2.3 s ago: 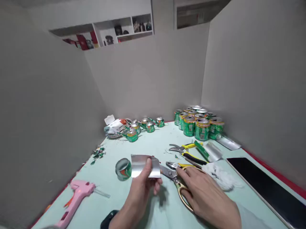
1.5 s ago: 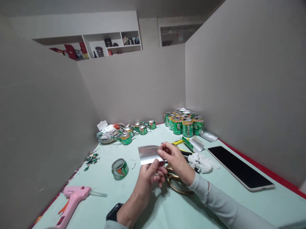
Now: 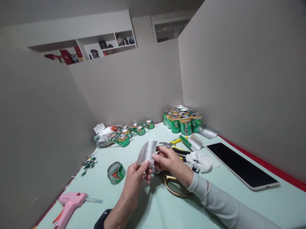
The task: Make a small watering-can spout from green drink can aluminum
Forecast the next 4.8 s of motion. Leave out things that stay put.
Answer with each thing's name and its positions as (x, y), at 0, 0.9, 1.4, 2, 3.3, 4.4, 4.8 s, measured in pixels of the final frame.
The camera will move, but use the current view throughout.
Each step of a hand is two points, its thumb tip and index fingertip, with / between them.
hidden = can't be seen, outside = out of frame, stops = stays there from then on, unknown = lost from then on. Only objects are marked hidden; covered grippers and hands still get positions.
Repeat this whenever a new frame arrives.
green and silver aluminum can piece: (148, 153) (143, 160) (141, 163) (140, 165) (123, 177) (134, 160) (129, 160)
gold-handled scissors: (170, 181) (170, 181) (170, 181) (170, 181) (170, 181) (164, 174) (163, 171)
left hand: (151, 160)/(151, 166) (144, 156)/(143, 156) (148, 159)/(148, 161) (147, 160)/(144, 161) (131, 171)/(132, 176) (132, 155)/(127, 151) (127, 155)/(123, 151)
right hand: (151, 156)/(151, 156) (149, 168)/(154, 174) (147, 167)/(152, 175) (148, 166)/(153, 170) (147, 169)/(147, 175) (174, 174)/(167, 170) (173, 175)/(164, 168)

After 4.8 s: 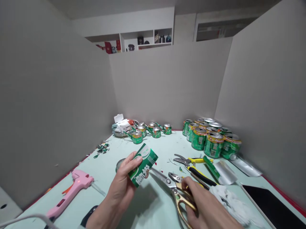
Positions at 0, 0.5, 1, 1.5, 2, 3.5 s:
green and silver aluminum can piece: (143, 165) (145, 168) (151, 172) (150, 171) (151, 172) (159, 178)
gold-handled scissors: (176, 190) (184, 185) (187, 183) (186, 186) stops
left hand: (143, 158)/(139, 152) (147, 161)/(141, 154) (152, 167)/(144, 158) (151, 166)/(142, 157) (152, 168)/(143, 157) (162, 173)/(152, 164)
right hand: (190, 204)/(180, 189) (184, 202)/(182, 191) (184, 195)/(187, 181) (183, 201)/(184, 185) (184, 196)/(187, 189) (185, 193)/(195, 202)

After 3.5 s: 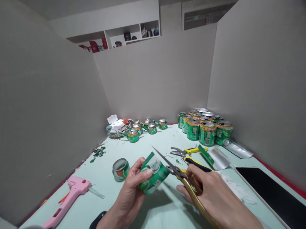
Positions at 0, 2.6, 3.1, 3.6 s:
left hand: (155, 168)/(146, 161) (162, 169)/(148, 161) stops

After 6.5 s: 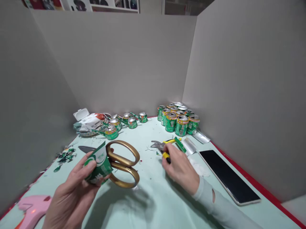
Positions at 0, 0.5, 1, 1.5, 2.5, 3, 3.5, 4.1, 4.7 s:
green and silver aluminum can piece: (99, 164) (99, 164) (103, 165) (102, 163) (95, 162) (93, 162) (95, 162) (99, 163) (106, 163)
gold-handled scissors: (114, 161) (113, 160) (118, 162) (116, 159) (110, 156) (107, 156) (108, 156) (113, 157) (119, 159)
yellow and black combination pliers: (165, 153) (169, 137) (164, 142) stops
large crumpled white wipe: (200, 167) (200, 167) (200, 167) (192, 177) (198, 179) stops
small crumpled white wipe: hidden hidden hidden hidden (147, 144) (145, 163) (152, 162) (159, 160) hidden
left hand: (87, 181)/(86, 167) (96, 164)/(95, 153) (101, 165)/(99, 154) (97, 164)/(96, 152) (90, 162)/(85, 154) (88, 161)/(83, 153) (90, 163)/(86, 154) (94, 162)/(91, 154) (102, 162)/(99, 155)
right hand: (165, 157)/(162, 152) (156, 141)/(158, 135) (152, 147)/(154, 141) (190, 163)/(180, 162) (141, 149)/(140, 144) (136, 158)/(134, 153) unknown

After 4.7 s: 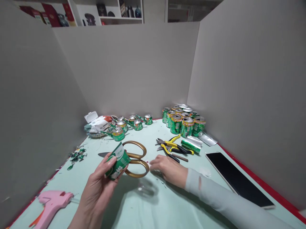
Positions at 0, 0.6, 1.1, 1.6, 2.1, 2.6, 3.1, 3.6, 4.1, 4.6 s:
green and silver aluminum can piece: (118, 162) (119, 162) (121, 163) (124, 165) (126, 165) (131, 167) (141, 172) (151, 183) (147, 176) (144, 169)
gold-handled scissors: (129, 158) (131, 160) (132, 161) (135, 163) (137, 164) (142, 167) (152, 177) (153, 195) (158, 168) (164, 159)
large crumpled white wipe: (205, 172) (205, 172) (205, 172) (210, 185) (189, 175) (228, 200) (217, 187) (205, 175) stops
left hand: (113, 160)/(111, 154) (115, 162)/(114, 153) (117, 162)/(117, 153) (120, 163)/(121, 154) (121, 163)/(123, 155) (128, 165)/(127, 156) (144, 168)/(139, 163) (154, 180)/(152, 179) (146, 174)/(145, 173) (143, 169)/(146, 176)

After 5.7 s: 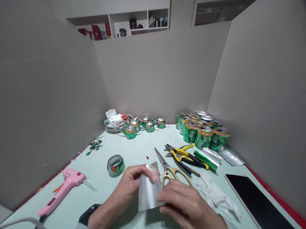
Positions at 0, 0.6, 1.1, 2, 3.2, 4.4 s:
green and silver aluminum can piece: (150, 187) (156, 172) (159, 175) (161, 175) (161, 179) (158, 178)
left hand: (154, 176)/(155, 179) (163, 184)/(162, 186) (164, 186)/(165, 183) (166, 184)/(162, 187) (162, 186)/(167, 184) (160, 176)/(159, 189)
right hand: (162, 207)/(157, 207) (164, 193)/(158, 192) (162, 190)/(164, 188) (163, 181)/(167, 191) (169, 190)/(164, 199) (163, 186)/(158, 186)

